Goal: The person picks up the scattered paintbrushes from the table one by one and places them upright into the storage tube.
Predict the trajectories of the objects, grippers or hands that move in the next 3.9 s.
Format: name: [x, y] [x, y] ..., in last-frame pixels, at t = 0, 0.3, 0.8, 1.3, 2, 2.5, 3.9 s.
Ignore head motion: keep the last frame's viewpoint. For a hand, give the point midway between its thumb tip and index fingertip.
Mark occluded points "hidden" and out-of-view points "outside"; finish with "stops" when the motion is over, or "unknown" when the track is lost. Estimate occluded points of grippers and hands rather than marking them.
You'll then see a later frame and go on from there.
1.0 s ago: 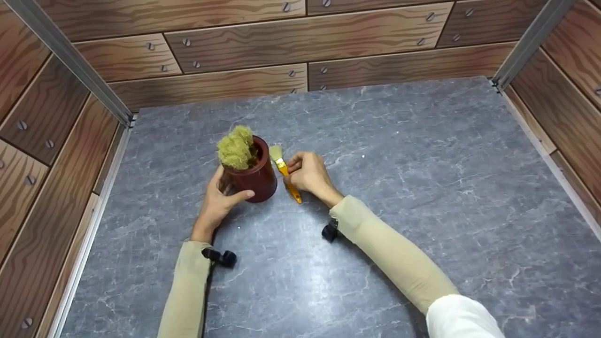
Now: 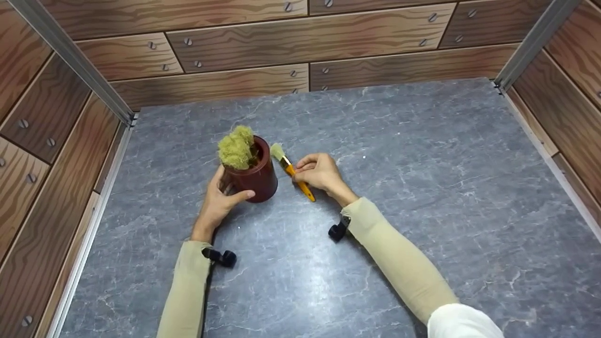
paintbrush with orange handle: [291, 171] [293, 168] [301, 150] [297, 138] [278, 123] [264, 120] hidden
right hand: [304, 179] [305, 177] [308, 158] [305, 149] [287, 135] [273, 132] [265, 129]

